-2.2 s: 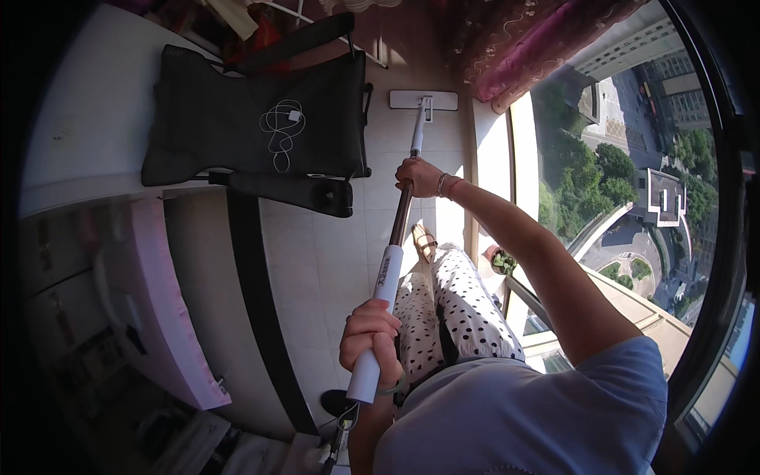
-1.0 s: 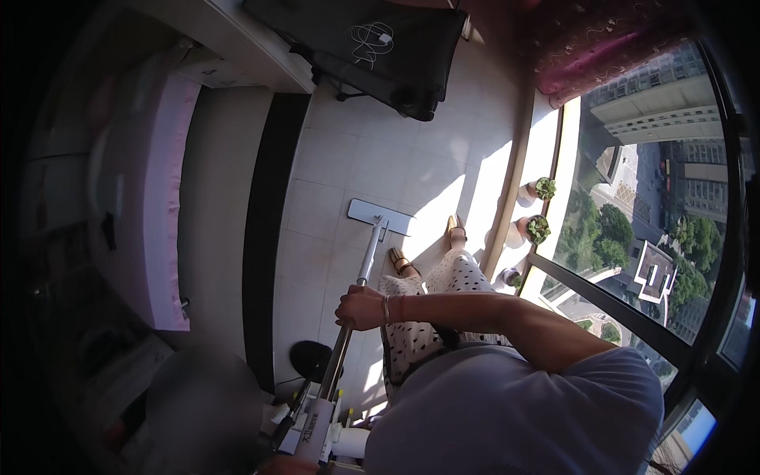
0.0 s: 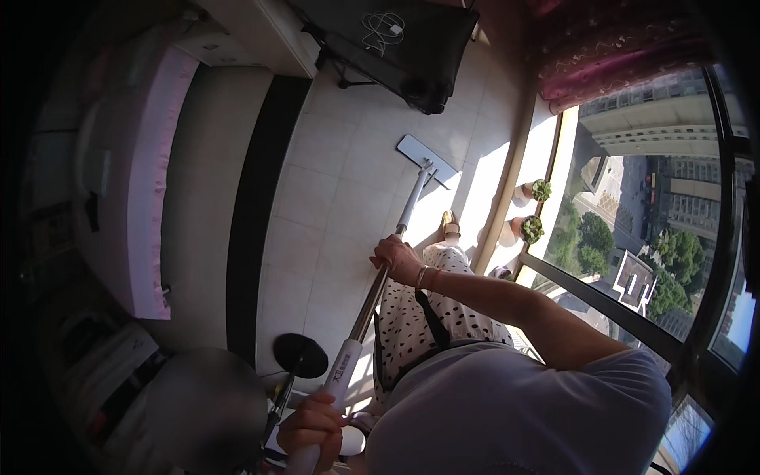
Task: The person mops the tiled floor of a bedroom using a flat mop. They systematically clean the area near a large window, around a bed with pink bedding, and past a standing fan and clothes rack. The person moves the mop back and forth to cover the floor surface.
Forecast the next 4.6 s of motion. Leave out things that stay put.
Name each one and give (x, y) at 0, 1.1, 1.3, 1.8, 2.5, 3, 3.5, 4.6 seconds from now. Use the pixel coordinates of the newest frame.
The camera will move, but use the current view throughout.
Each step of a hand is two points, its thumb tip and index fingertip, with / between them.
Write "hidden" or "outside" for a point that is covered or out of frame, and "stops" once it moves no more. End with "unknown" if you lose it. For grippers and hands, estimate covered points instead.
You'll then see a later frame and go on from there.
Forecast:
white flat mop with metal pole: (374, 296) (404, 226) (351, 214) (329, 162) (255, 381) (310, 314) (327, 307) (400, 234)
left hand: (349, 432)/(330, 438) (343, 324)/(319, 326) (257, 338)/(238, 349) (301, 268)/(285, 279) outside (254, 416)/(251, 419) (271, 402)/(265, 406) (366, 327)/(350, 334)
right hand: (373, 261)/(381, 261) (408, 209)/(420, 215) (363, 199)/(371, 204) (334, 147)/(339, 150) (277, 347)/(279, 345) (337, 274)/(343, 271) (353, 269)/(356, 266) (416, 207)/(418, 196)

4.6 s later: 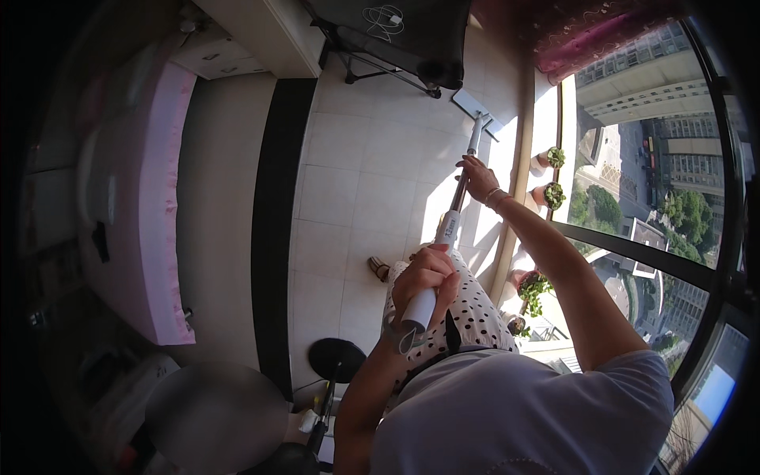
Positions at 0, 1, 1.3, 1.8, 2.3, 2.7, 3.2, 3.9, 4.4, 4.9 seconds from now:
white flat mop with metal pole: (460, 194) (328, 336) (420, 233) (316, 224) (292, 140) (246, 111) (190, 89) (217, 47) (260, 22) (267, 33)
left hand: (460, 275)/(446, 284) (269, 449)/(277, 452) (404, 336)/(386, 346) (234, 340)/(223, 353) (275, 229)/(233, 233) (172, 191)/(146, 176) (90, 135)/(78, 136) (122, 69)/(107, 73) (205, 47)/(189, 42) (221, 64)/(201, 58)
right hand: (459, 177)/(459, 166) (344, 295)/(353, 293) (422, 202)/(430, 203) (333, 208)/(340, 210) (293, 148)/(300, 150) (264, 120)/(274, 123) (231, 100)/(236, 101) (250, 65)/(254, 66) (282, 32)/(284, 33) (282, 42)/(289, 41)

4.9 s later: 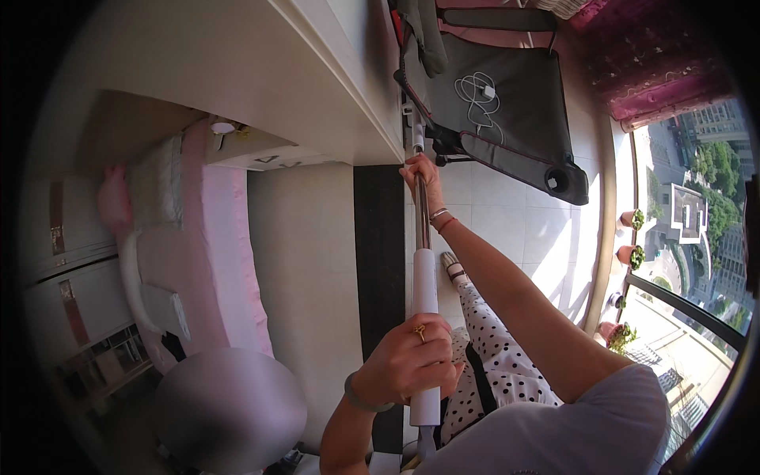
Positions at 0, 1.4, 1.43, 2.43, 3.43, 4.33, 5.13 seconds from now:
white flat mop with metal pole: (422, 210) (539, 458) (549, 448) outside (550, 404) outside (595, 344)
left hand: (457, 365)/(434, 377) outside outside outside outside outside (587, 443)/(585, 444)
right hand: (399, 171)/(410, 172) (522, 405)/(522, 405) (529, 396)/(532, 395) (454, 441)/(458, 437) (537, 356)/(543, 356) (458, 461)/(463, 457) (575, 305)/(575, 304)

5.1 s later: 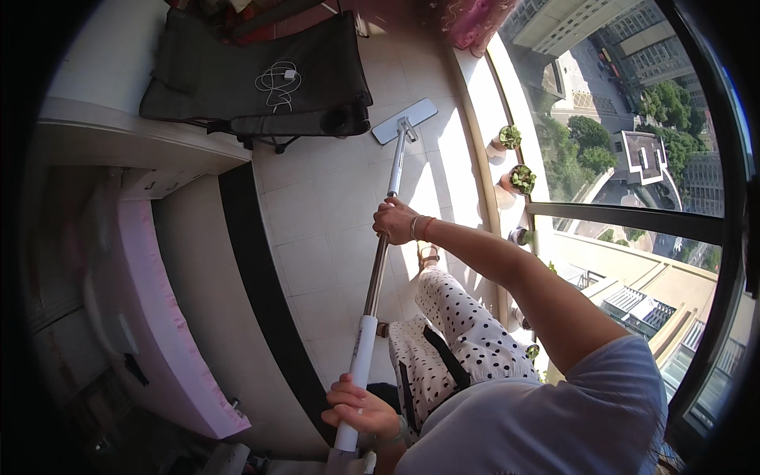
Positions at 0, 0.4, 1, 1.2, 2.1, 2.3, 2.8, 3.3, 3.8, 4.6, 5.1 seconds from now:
white flat mop with metal pole: (378, 270) (428, 149) (438, 217) (431, 280) (375, 455) (418, 448) (425, 418) (278, 446) (269, 457) (354, 435) (263, 453)
left hand: (337, 404)/(348, 410) (433, 236)/(431, 248) (434, 357)/(416, 373) (405, 431)/(388, 435) outside outside outside outside outside outside outside
right hand: (382, 236)/(384, 235) (409, 137)/(412, 137) (415, 188)/(423, 196) (416, 236)/(423, 243) (354, 395)/(363, 393) (399, 385)/(408, 386) (423, 372)/(429, 373) (285, 403)/(292, 403) (280, 417)/(290, 418) (370, 397)/(371, 398) (265, 415)/(270, 413)

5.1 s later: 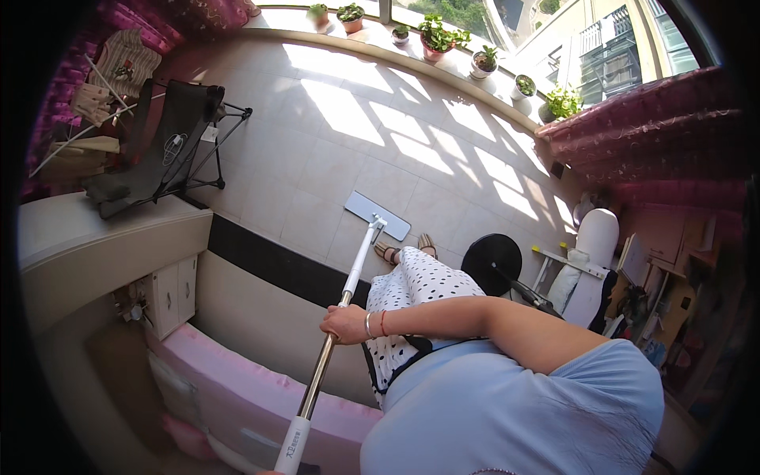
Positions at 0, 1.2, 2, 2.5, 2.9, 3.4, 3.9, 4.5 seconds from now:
white flat mop with metal pole: (321, 366) (529, 244) (359, 357) (348, 411) (407, 426) (372, 427) (311, 416) (315, 391)
left hand: outside (523, 287)/(517, 292) outside outside outside outside outside outside
right hand: (331, 340)/(335, 334) (514, 228)/(517, 235) (358, 312)/(364, 315) (344, 365)/(347, 365) (398, 385)/(399, 384) (366, 368)/(372, 374) (301, 357)/(311, 360) (325, 332)/(335, 337)

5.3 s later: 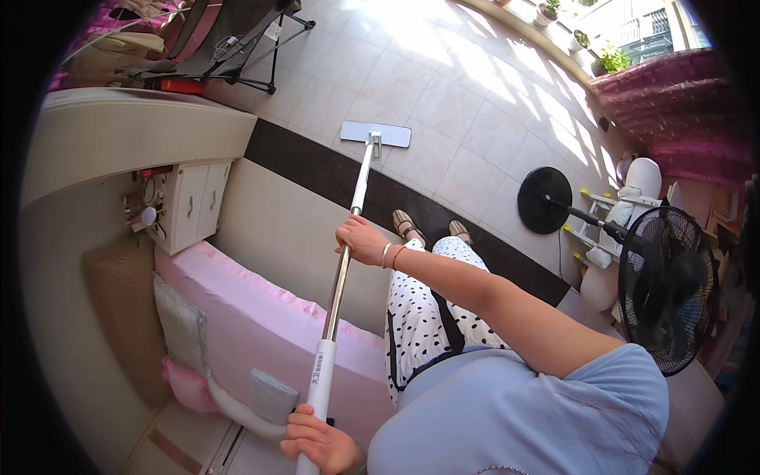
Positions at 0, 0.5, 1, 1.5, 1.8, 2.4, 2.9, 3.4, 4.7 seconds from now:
white flat mop with metal pole: (340, 286) (421, 335) (444, 329) (500, 243) (493, 286) (446, 321) (417, 330) (448, 355) (292, 378)
left hand: (305, 450)/(316, 445) outside (376, 457)/(386, 461) (495, 394)/(483, 400) (504, 436)/(485, 445) outside (364, 464)/(376, 469) outside (278, 457)/(275, 454)
right hand: (337, 251)/(343, 245) (423, 296)/(427, 291) (452, 295)/(455, 291) (475, 210)/(482, 211) (468, 244)/(479, 247) (433, 265)/(443, 265) (417, 291)/(421, 289) (452, 313)/(457, 307) (301, 331)/(312, 327)

